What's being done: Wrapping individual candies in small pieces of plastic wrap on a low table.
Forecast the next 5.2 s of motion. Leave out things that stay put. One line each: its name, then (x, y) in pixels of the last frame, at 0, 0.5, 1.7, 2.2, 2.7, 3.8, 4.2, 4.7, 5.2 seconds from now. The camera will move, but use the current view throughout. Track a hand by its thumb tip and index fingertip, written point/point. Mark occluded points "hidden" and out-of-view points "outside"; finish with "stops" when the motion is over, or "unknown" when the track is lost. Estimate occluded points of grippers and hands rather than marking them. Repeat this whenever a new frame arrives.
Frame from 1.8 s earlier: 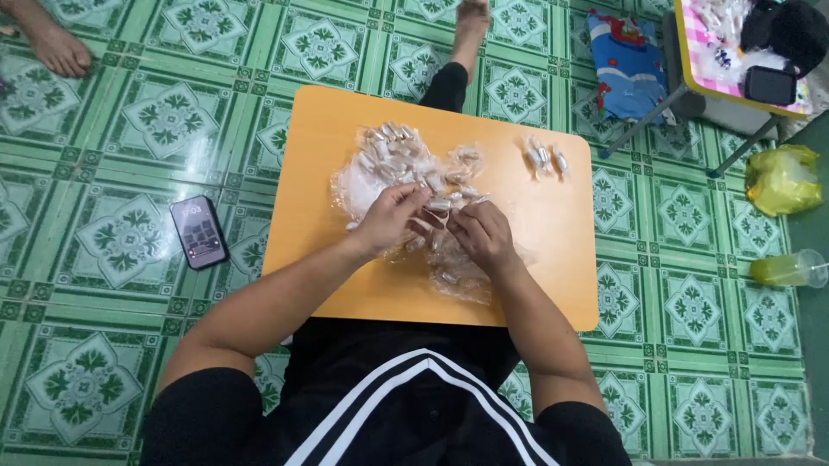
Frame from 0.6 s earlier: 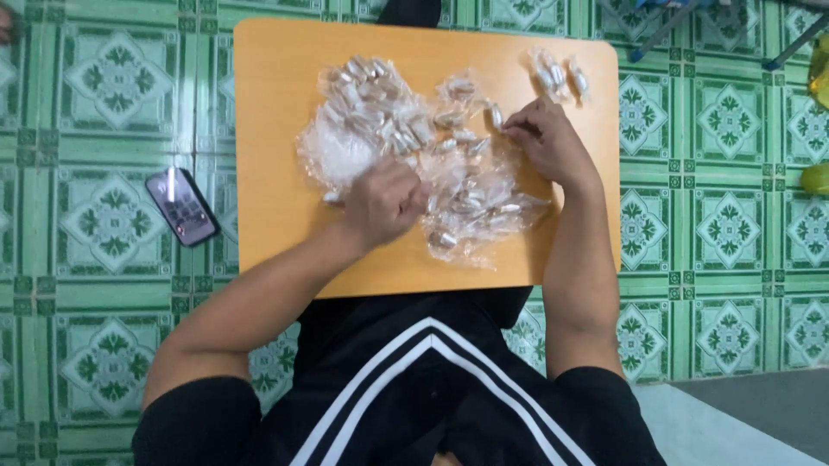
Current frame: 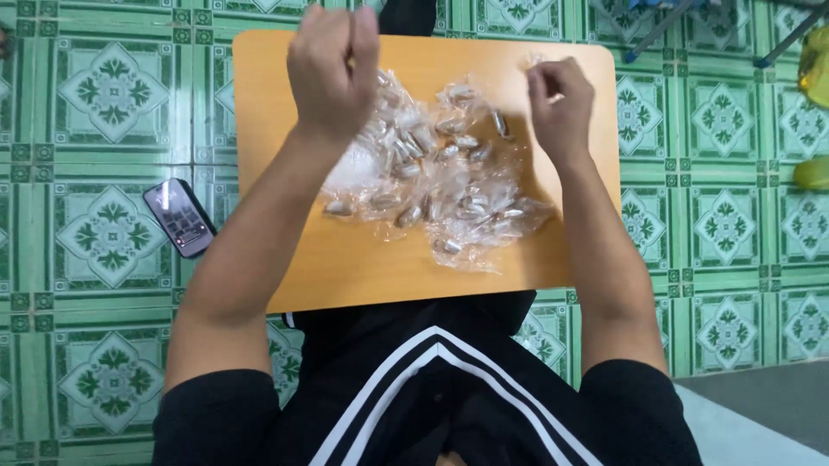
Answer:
silver oblong candy: hidden hidden hidden hidden hidden hidden (488, 117) (450, 133) (447, 153)
small clear plastic wrap piece: hidden hidden hidden hidden hidden hidden (471, 108) (445, 125) (437, 152)
left hand: (365, 14)/(355, 65) (396, 78)/(383, 86) (394, 90)/(383, 101) (396, 92)/(382, 107) (397, 93)/(384, 110) (397, 88)/(385, 103) (397, 87)/(385, 98) (443, 124)/(441, 125) (420, 156)/(428, 145)
right hand: (530, 76)/(532, 78) (462, 112)/(447, 93) (504, 83)/(494, 93) (498, 106)/(495, 101) (536, 110)/(542, 108) (462, 125)/(468, 111) (467, 117)/(470, 105) (449, 144)/(449, 134) (449, 167)/(449, 157)

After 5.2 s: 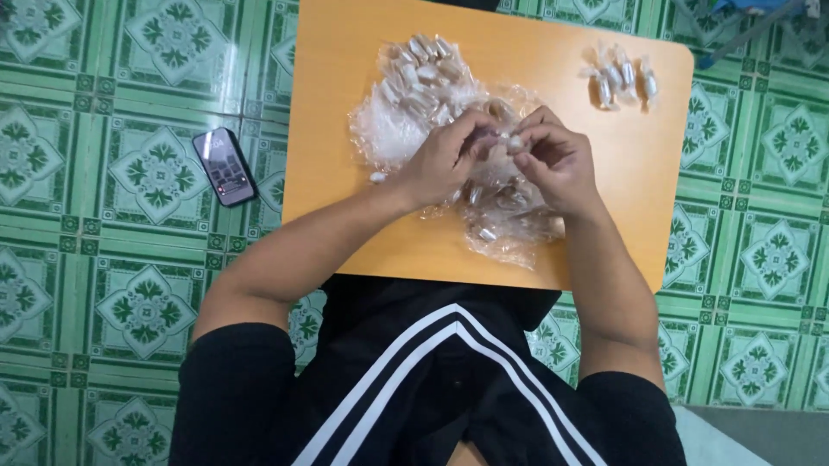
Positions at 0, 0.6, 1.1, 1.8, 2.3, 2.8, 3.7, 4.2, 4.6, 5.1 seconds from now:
silver oblong candy: (514, 142) (528, 137) (491, 143) (500, 134) (480, 154) (498, 132) (495, 124) (510, 125) (494, 136) (492, 131)
small clear plastic wrap piece: (504, 140) (494, 132) (477, 137) (484, 131) (466, 134) (490, 129) (492, 123) (501, 124) (490, 135) (489, 131)
left hand: (487, 141)/(497, 131) (463, 118)/(476, 126) (454, 109)/(468, 109) (462, 111)/(464, 103) (440, 96)/(448, 98) (474, 132)/(470, 123) (491, 120)/(484, 107) (477, 123)/(479, 111) stops
right hand: (512, 157)/(513, 147) (532, 149)/(522, 142) (491, 155)/(490, 147) (510, 162)/(510, 146) (485, 166)/(486, 149) (498, 148)/(496, 137) (490, 157)/(492, 141) (508, 144)/(514, 130) (496, 149)/(500, 132) (497, 144)/(498, 136)

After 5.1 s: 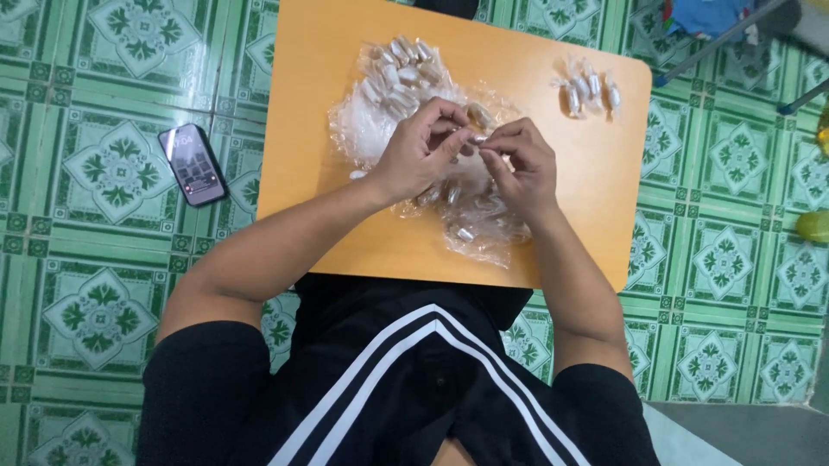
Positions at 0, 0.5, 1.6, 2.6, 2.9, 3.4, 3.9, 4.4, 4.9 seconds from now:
silver oblong candy: (477, 140) (452, 121) (462, 125) (462, 144) (476, 140) (475, 135) (489, 143) (487, 143) (480, 152)
small clear plastic wrap piece: (474, 140) (455, 125) (464, 129) (462, 144) (474, 140) (471, 135) (483, 142) (483, 143) (478, 152)
left hand: (467, 131)/(466, 122) (446, 110)/(444, 103) (461, 118)/(459, 110) (478, 160)/(473, 132) (477, 148)/(478, 120) (479, 147)/(472, 115) (477, 147)/(485, 127) (477, 154)/(483, 140) (473, 163)/(473, 145)
right hand: (481, 152)/(482, 145) (463, 198)/(457, 211) (452, 190)/(451, 175) (466, 154)/(475, 132) (465, 152)/(477, 120) (479, 150)/(486, 126) (478, 156)/(486, 134) (481, 153)/(485, 136) (486, 153)/(490, 148)

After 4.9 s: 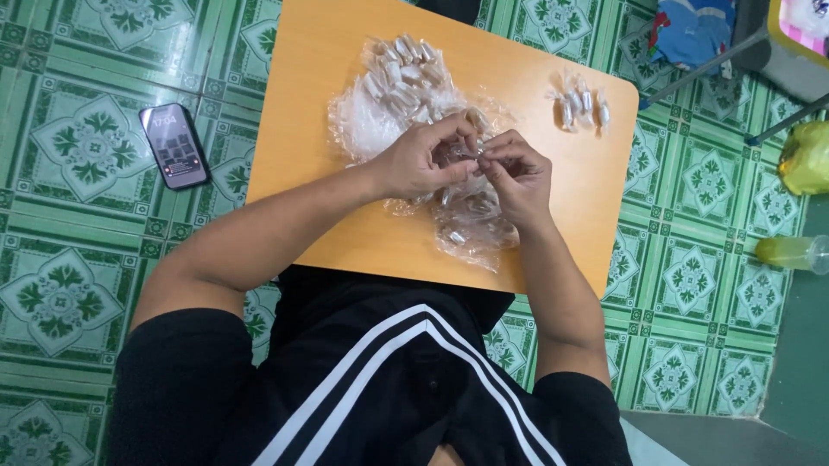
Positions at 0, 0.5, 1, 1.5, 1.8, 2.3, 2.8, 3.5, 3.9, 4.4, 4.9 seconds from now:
silver oblong candy: (477, 158) (473, 146) (480, 142) (470, 144) (471, 149) (474, 141) (483, 142) (479, 141) (478, 149) (474, 146) (463, 145)
small clear plastic wrap piece: (474, 158) (471, 146) (477, 143) (466, 143) (467, 148) (471, 141) (480, 141) (476, 141) (476, 149) (473, 146) (462, 145)
left hand: (470, 168)/(471, 151) (467, 154)/(471, 116) (469, 147)/(466, 139) (472, 156)/(483, 137) (467, 158)/(475, 145) (472, 148)/(477, 130) (478, 154)/(482, 133) (475, 154)/(477, 133) (460, 162)/(465, 146) (467, 147)/(465, 140) (451, 129)/(462, 134)
right hand: (480, 160)/(485, 155) (485, 155)/(488, 142) (479, 156)/(485, 139) (476, 158)/(484, 143) (480, 156)/(484, 142) (485, 151)/(491, 142) (487, 146)/(497, 137) (497, 149)/(504, 145) (482, 161)/(488, 143) (480, 160)/(487, 149) (476, 159)/(474, 150)

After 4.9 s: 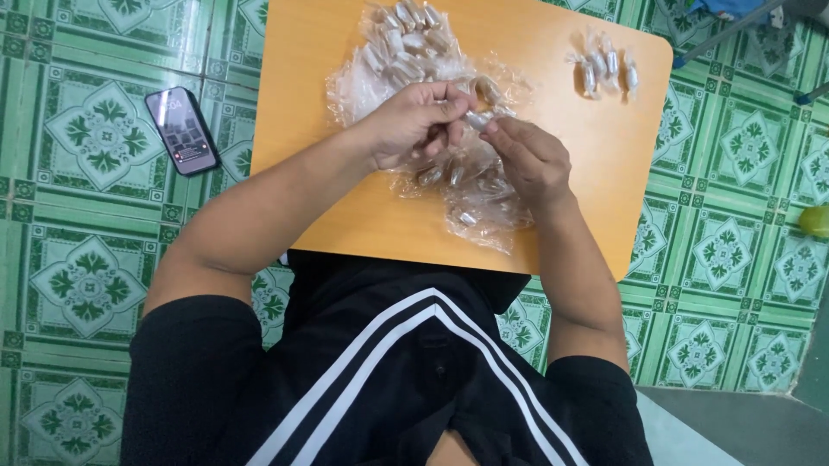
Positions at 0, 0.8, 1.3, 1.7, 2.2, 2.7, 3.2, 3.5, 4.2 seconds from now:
silver oblong candy: (477, 120) (501, 120) (491, 123) (486, 125) (496, 102) (503, 117) (486, 112) (478, 110) (470, 102)
small clear plastic wrap piece: (475, 120) (500, 120) (489, 123) (485, 125) (494, 103) (501, 118) (485, 112) (477, 110) (468, 100)
left hand: (464, 103)/(475, 108) (481, 132)/(501, 98) (472, 120)/(463, 113) (455, 118)/(458, 118) (479, 153)/(479, 112) (483, 129)/(474, 123) (466, 90)/(477, 109) (462, 87)/(439, 106) (456, 81)/(436, 106)
right hand: (491, 135)/(488, 126) (512, 135)/(516, 128) (509, 132)/(513, 123) (501, 144)/(504, 126) (501, 117)/(515, 108) (516, 126)/(522, 111) (492, 124)/(495, 124) (488, 125)/(493, 121) (491, 118)/(484, 117)

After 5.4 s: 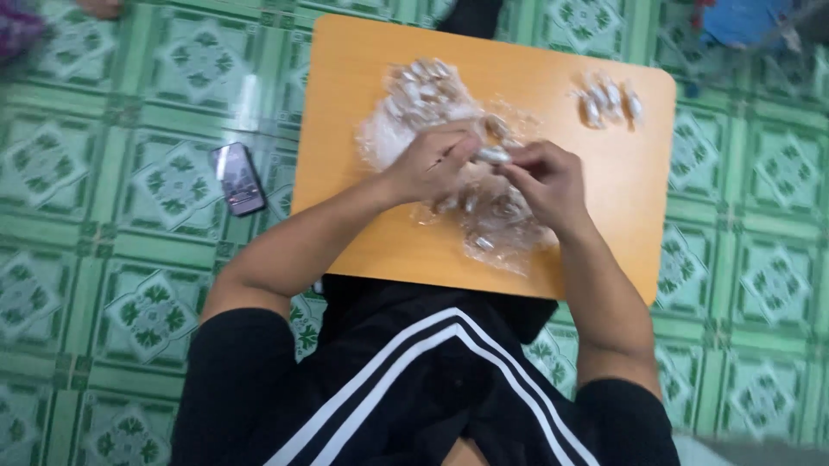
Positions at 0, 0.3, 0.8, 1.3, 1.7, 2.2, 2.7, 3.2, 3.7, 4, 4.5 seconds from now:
silver oblong candy: (494, 155) (494, 146) (504, 152) (517, 149) (502, 137) (498, 133) (498, 142) (508, 170) (507, 147) (498, 142) (496, 148)
small clear plastic wrap piece: (492, 155) (493, 145) (503, 152) (515, 150) (500, 136) (496, 133) (497, 142) (507, 170) (506, 148) (496, 141) (495, 149)
left hand: (473, 137)/(465, 164) (479, 123)/(492, 138) (482, 154)/(493, 162) (487, 155)/(485, 167) (483, 119)/(495, 141) (483, 118)/(500, 130) (480, 138)/(470, 163) (489, 169)/(476, 186) (487, 137)/(487, 156) (486, 121)/(501, 132) (484, 144)/(478, 163)
right hand: (495, 175)/(509, 166) (501, 161)/(502, 170) (507, 159)/(516, 155) (531, 146)/(533, 148) (525, 145)/(523, 153) (510, 143)/(511, 149) (512, 148)/(506, 152) (516, 172)/(517, 143) (519, 155)/(526, 156) (508, 157)/(508, 159) (505, 157)/(502, 153)

